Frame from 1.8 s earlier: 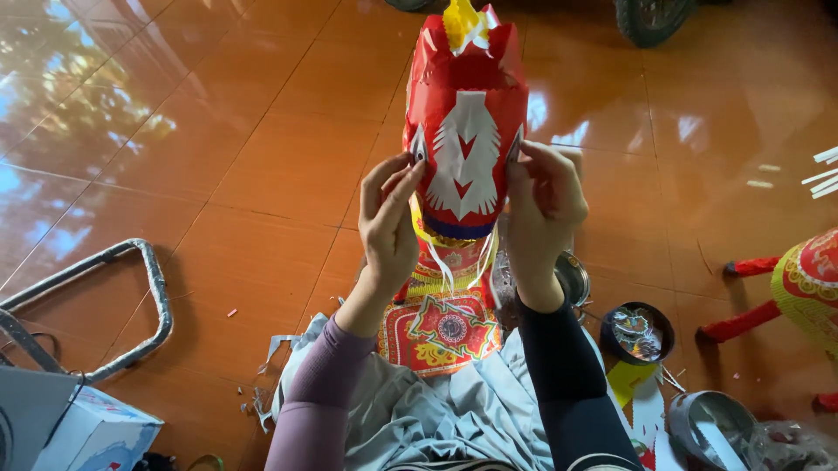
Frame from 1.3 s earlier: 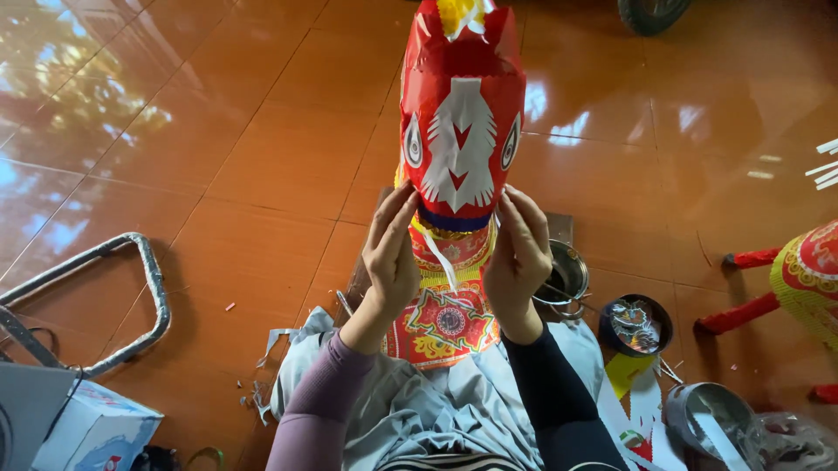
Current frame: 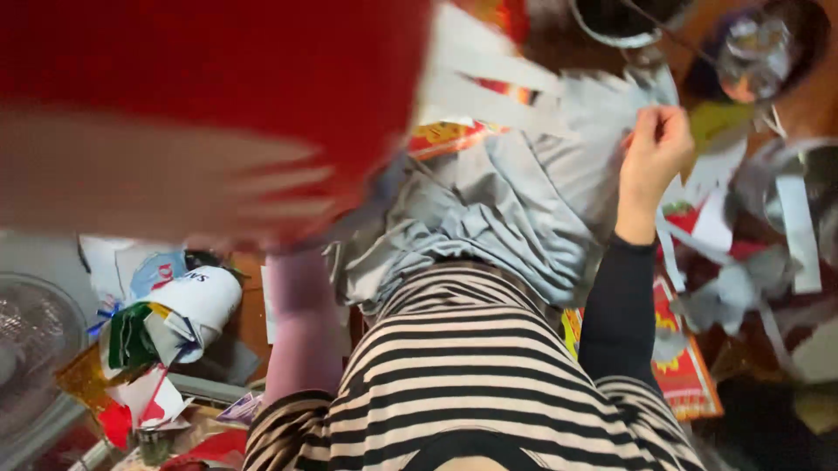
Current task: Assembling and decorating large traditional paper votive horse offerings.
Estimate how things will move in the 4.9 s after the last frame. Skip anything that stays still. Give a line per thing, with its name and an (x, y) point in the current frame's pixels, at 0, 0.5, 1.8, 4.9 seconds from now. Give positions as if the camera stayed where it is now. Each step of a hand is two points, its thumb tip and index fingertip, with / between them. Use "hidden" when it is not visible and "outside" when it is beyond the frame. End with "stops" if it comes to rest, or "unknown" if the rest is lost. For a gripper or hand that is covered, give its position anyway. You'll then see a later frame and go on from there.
red paper horse with yellow mane: (262, 92) (262, 92) (262, 92) outside
left hand: (299, 114)/(288, 109) (337, 95)/(332, 99) (364, 192)/outside (419, 145)/outside
right hand: (654, 105)/(647, 117) (627, 108)/(631, 107) unknown

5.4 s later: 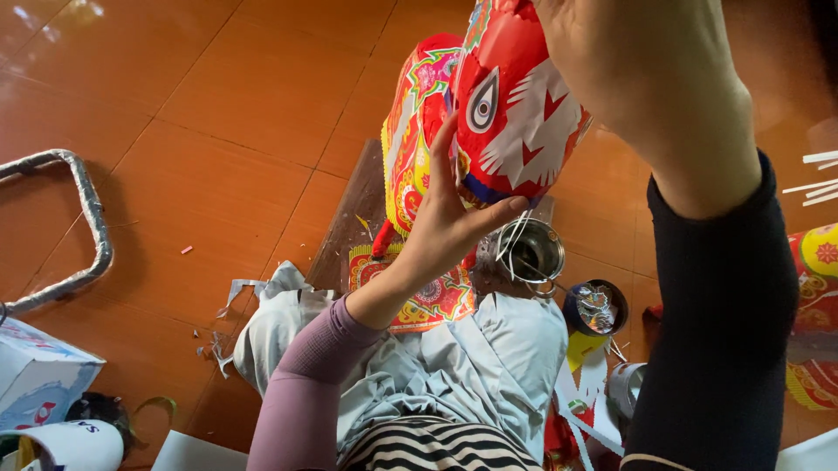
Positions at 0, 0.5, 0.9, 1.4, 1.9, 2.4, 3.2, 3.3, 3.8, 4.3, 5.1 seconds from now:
red paper horse with yellow mane: (478, 137) (486, 140) (520, 154) (520, 154) (520, 154) (520, 154) (520, 154) (520, 154) (449, 168) (403, 156) (660, 121)
metal plier stapler: hidden hidden (753, 150) (516, 280) (575, 315) hidden hidden hidden hidden hidden hidden
left hand: (521, 206)/(459, 111) (516, 205)/(454, 115) (444, 214)/(412, 144) (474, 190)/(490, 132) (479, 184)/(488, 123) (415, 182)/(428, 138) (494, 203)/(474, 127) (462, 193)/(453, 126) (377, 246)/(360, 216) (387, 215)/(377, 206) (531, 358)/(546, 352)

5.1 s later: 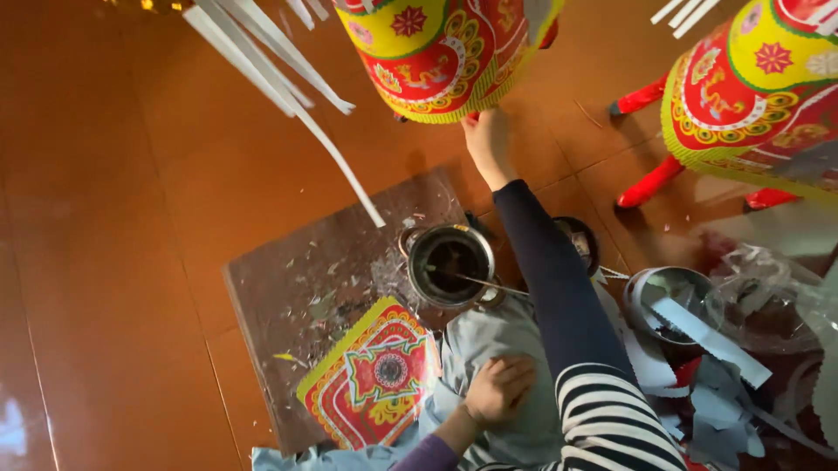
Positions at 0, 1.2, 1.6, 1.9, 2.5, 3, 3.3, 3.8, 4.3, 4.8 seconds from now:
red paper horse with yellow mane: (439, 46) (485, 51) stops
red paper horse with gold muzzle: (759, 92) (759, 92) (790, 109) (678, 122) (635, 157) (606, 157) stops
left hand: (528, 391)/(536, 374) (508, 395)/(518, 368) (505, 402)/(515, 372) (504, 398)/(514, 370) (504, 392)/(513, 365) (503, 403)/(517, 380) (504, 392)/(512, 371) (493, 393)/(505, 378) stops
right hand: (463, 113)/(472, 117) (631, 159)/(671, 154) (617, 167)/(642, 163) (604, 209)/(617, 196) (630, 220)/(640, 204) (587, 390)/(584, 387) (547, 405)/(558, 393) (568, 412)/(574, 403) (539, 403)/(544, 392) (529, 397)/(534, 388)

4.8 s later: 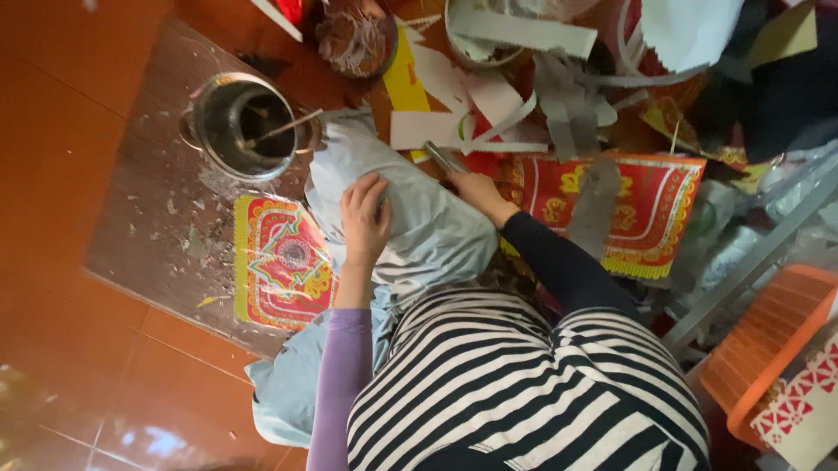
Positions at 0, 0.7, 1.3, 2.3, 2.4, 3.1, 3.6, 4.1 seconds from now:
metal plier stapler: (448, 162) hidden outside (464, 162) (470, 168) (486, 178) (467, 172) (476, 175)
long white serrated paper strip: (526, 31) (526, 31) (526, 31) (526, 31) (526, 31) (526, 31) (526, 31) (527, 75)
left hand: (386, 203)/(384, 184) (149, 25)/outside (193, 59)/(140, 9) (378, 323)/(386, 312) (339, 323)/(343, 309) (294, 334)/(292, 327) (294, 329)/(292, 322) (296, 328)/(293, 320)

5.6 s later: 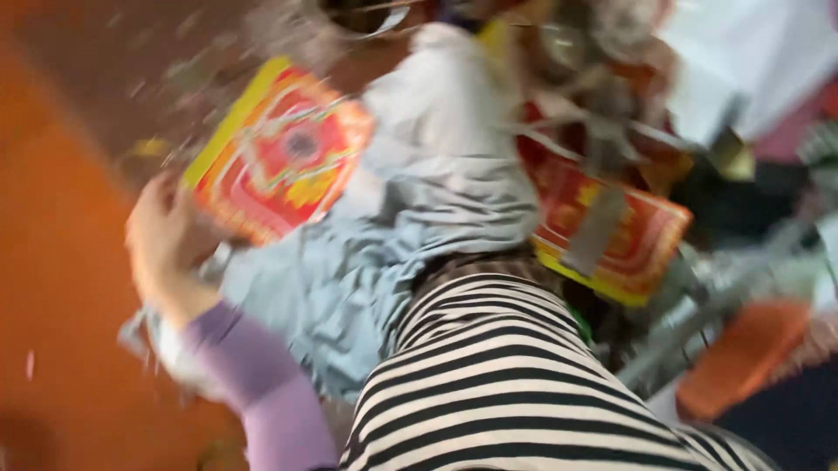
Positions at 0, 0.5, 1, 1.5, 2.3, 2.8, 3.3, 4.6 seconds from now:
red-and-white patterned cardboard box: hidden hidden hidden (195, 180) (214, 173) (192, 189) stops
long white serrated paper strip: hidden hidden hidden hidden (215, 175) (193, 193) stops
bunch of grey paper cutouts: (606, 124) (606, 124) (606, 124) (606, 124) (606, 124) (606, 124) (581, 85) (250, 178)
yellow paper strip: (494, 46) (494, 46) (494, 46) (494, 46) (494, 46) (494, 46) (494, 46) (457, 60)
left hand: (184, 191)/(175, 180) (223, 210)/(210, 212) (200, 195)/(180, 193) (118, 257)/(129, 244) (164, 254)/(116, 223) (97, 272)/(49, 257) (191, 222)/(178, 201) (213, 201)/(214, 166)

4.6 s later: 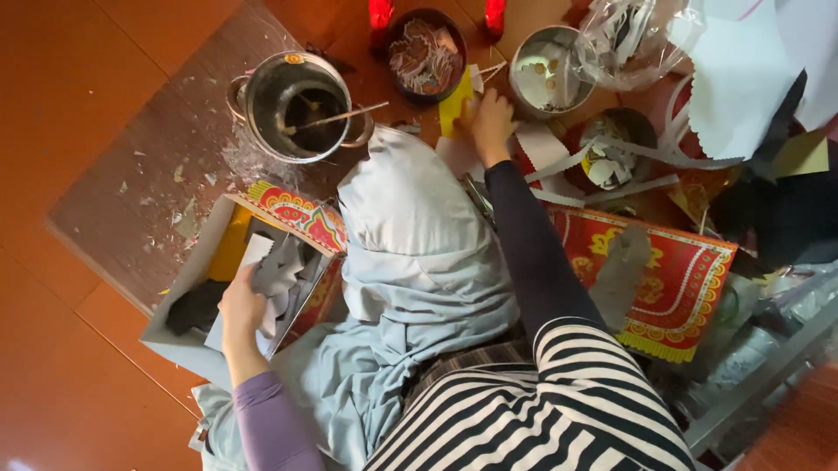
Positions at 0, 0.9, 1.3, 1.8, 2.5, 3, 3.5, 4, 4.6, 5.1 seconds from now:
bunch of grey paper cutouts: (278, 272) (239, 280) stops
yellow paper strip: (456, 105) (362, 167) (262, 290) (228, 306) (258, 297) stops
wide white paper strips with red backing: (458, 154) (458, 154) (458, 154) (458, 154) (458, 154) (455, 151) (427, 181) (397, 290) (402, 284) (424, 283)
left hand: (254, 294)/(250, 261) (271, 307)/(248, 286) (268, 304)/(256, 284) (207, 328)/(200, 321) (292, 297)/(284, 287) (283, 299)/(277, 289) (325, 297)/(310, 273) (372, 273)/(410, 258) (388, 263)/(414, 249) (417, 269)/(407, 252)
right hand: (457, 110)/(487, 92) (390, 210)/(392, 159) (300, 312)/(268, 260) (310, 277)/(305, 263) (293, 231)/(278, 223) (466, 155)/(477, 143) (437, 200)/(438, 181) (474, 163)/(473, 148) (567, 129)/(587, 116) (599, 99)/(602, 109)

